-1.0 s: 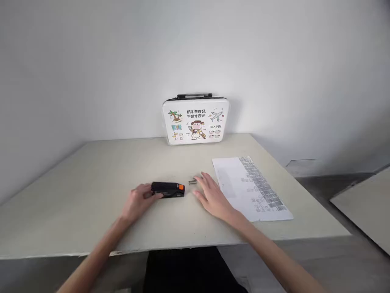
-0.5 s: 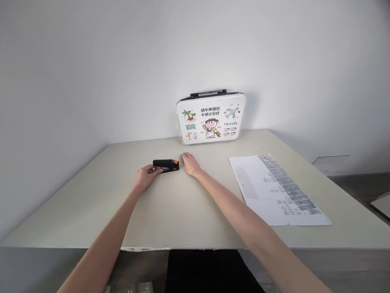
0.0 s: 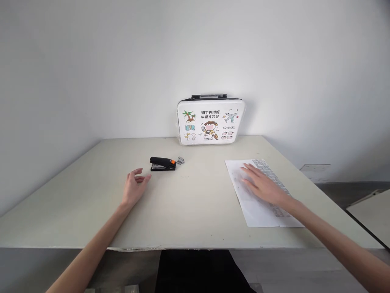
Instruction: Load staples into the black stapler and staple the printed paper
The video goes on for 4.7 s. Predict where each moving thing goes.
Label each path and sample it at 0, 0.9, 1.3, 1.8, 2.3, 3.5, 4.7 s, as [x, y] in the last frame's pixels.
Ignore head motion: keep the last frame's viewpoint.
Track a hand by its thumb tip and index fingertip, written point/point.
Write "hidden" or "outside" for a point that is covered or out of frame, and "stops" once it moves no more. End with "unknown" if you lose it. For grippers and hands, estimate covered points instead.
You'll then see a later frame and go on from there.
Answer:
black stapler with orange button: [163, 164] [163, 164] [163, 164] [163, 164] [163, 162] [234, 206] [232, 206]
printed white paper: [260, 191] [152, 223] [150, 221] [152, 219] stops
left hand: [150, 175]/[142, 171] [170, 204]/[176, 186] [169, 203]/[175, 185] [157, 163]/[157, 153] [161, 161]/[161, 160] [221, 213]/[216, 209] [182, 160]/[183, 163]
right hand: [245, 182]/[240, 169] [236, 206]/[232, 193] [242, 212]/[236, 199] [244, 209]/[238, 199] [245, 208]/[238, 199] [252, 196]/[243, 197] [243, 206]/[239, 200]

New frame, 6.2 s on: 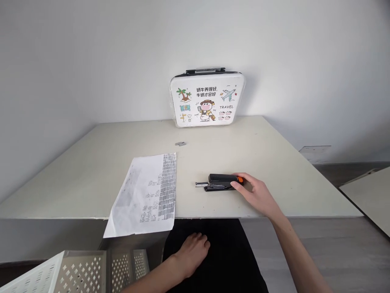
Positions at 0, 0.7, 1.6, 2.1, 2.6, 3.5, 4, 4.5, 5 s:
black stapler with orange button: [224, 182] [225, 182] [224, 182] [224, 182] [224, 182] [224, 183] [225, 185] [225, 185] [224, 191]
printed white paper: [147, 193] [147, 193] [147, 193] [147, 193] [147, 193] [147, 193] [147, 193] [148, 194] [174, 190]
strip of silver staples: hidden [203, 256] hidden hidden [201, 185] [201, 187] hidden hidden hidden
left hand: [195, 271]/[211, 252] [191, 277]/[202, 261] [184, 272]/[201, 258] [197, 227]/[209, 214] [200, 183]/[200, 183] [199, 191]/[202, 189] [215, 194]/[212, 183] [163, 233]/[161, 195] [198, 222]/[195, 192]
right hand: [233, 182]/[231, 178] [233, 182]/[231, 178] [234, 181]/[231, 178] [233, 181]/[231, 178] [234, 180]/[230, 178] [233, 182]/[230, 177] [234, 183]/[229, 181] [234, 185]/[231, 182] [232, 190]/[228, 185]

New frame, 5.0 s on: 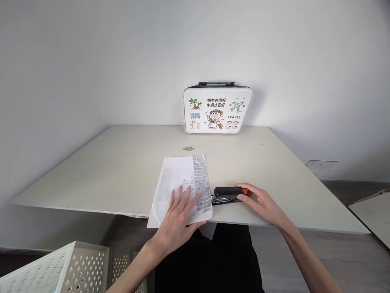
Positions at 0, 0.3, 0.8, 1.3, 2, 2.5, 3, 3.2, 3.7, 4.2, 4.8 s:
black stapler with orange button: [230, 195] [231, 196] [231, 196] [225, 198] [224, 199] [224, 199] [236, 195] [238, 195] [231, 200] [266, 201] [281, 189]
printed white paper: [183, 190] [187, 187] [193, 183] [192, 184] [191, 184] [191, 185] [191, 184] [192, 184] [190, 185] [192, 187] [246, 178]
left hand: [204, 222]/[202, 193] [213, 225]/[213, 195] [221, 209]/[217, 187] [223, 209]/[216, 185] [224, 209]/[216, 184] [224, 210]/[216, 183] [223, 210]/[216, 184] [223, 210]/[214, 183] [221, 213]/[213, 186] [178, 205]/[182, 183] [243, 194]/[236, 177]
right hand: [238, 194]/[234, 190] [239, 194]/[235, 191] [230, 175]/[225, 177] [212, 178]/[208, 184] [210, 181]/[207, 186] [210, 182]/[206, 184] [211, 184]/[209, 178] [209, 186]/[206, 176] [228, 187]/[227, 200] [266, 203]/[266, 197] [282, 191]/[287, 189]

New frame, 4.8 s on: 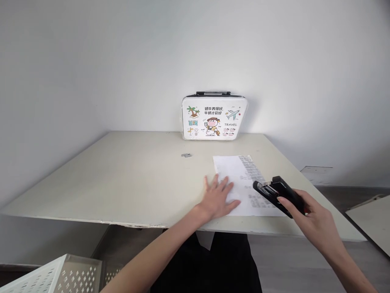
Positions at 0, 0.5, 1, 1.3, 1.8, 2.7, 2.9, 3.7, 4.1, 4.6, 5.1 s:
black stapler with orange button: [279, 196] [251, 182] [206, 187] [207, 188] [208, 190] [203, 190] [198, 184] [177, 162] [176, 158] stops
printed white paper: [244, 185] [267, 182] stops
strip of silver staples: hidden hidden hidden hidden hidden [172, 181] [170, 182] [160, 187] [156, 190] [250, 170] [290, 172]
left hand: [241, 201]/[234, 184] [228, 182]/[231, 174] [179, 187]/[181, 183] [177, 186]/[179, 183] [171, 181]/[175, 180] [179, 191]/[183, 183] [173, 190]/[173, 176] [158, 185]/[160, 183] [157, 181]/[166, 174] [184, 190]/[185, 189] [181, 190]/[182, 192]
right hand: [280, 199]/[285, 197] [249, 184]/[252, 181] [208, 187]/[208, 186] [223, 182]/[216, 181] [210, 194]/[210, 189] [207, 194]/[207, 188] [200, 189]/[202, 183] [178, 162]/[180, 159] [168, 189]/[167, 184] [253, 173]/[253, 173] [292, 173]/[293, 175]

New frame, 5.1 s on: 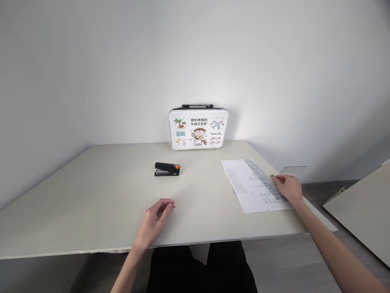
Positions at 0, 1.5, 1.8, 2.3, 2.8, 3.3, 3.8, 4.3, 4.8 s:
printed white paper: [255, 185] [255, 185] [255, 185] [255, 185] [255, 185] [255, 185] [254, 186] [208, 212] [183, 221]
left hand: [173, 204]/[175, 206] [173, 206]/[175, 209] [172, 206]/[175, 209] [170, 206]/[174, 209] [170, 206]/[174, 210] [171, 206]/[174, 209] [171, 206]/[173, 209] [173, 209]/[176, 207] [175, 218]/[178, 202]
right hand: [275, 177]/[277, 179] [224, 210]/[222, 214] [224, 210]/[222, 215] [224, 210]/[223, 214] [224, 211]/[222, 215] [224, 209]/[222, 213] [254, 209]/[252, 196] [232, 225]/[227, 207] [207, 243]/[200, 222]

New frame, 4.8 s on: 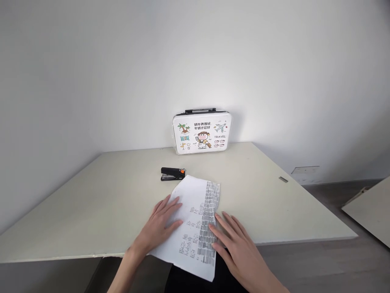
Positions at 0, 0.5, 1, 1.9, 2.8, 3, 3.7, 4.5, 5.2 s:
black stapler with orange button: [173, 174] [173, 174] [173, 174] [173, 174] [177, 168] [208, 179] [238, 204] stops
printed white paper: [190, 225] [169, 242] [159, 233] hidden [156, 219] stops
left hand: [182, 222]/[185, 205] [169, 219]/[171, 202] [170, 201]/[170, 192] unknown
right hand: [215, 248]/[207, 226] [198, 251]/[188, 231] [242, 209]/[235, 204] [239, 214]/[234, 212] [239, 211]/[233, 211] [242, 207]/[236, 205] [253, 198]/[245, 196] [240, 207]/[240, 197] [240, 207]/[239, 198]

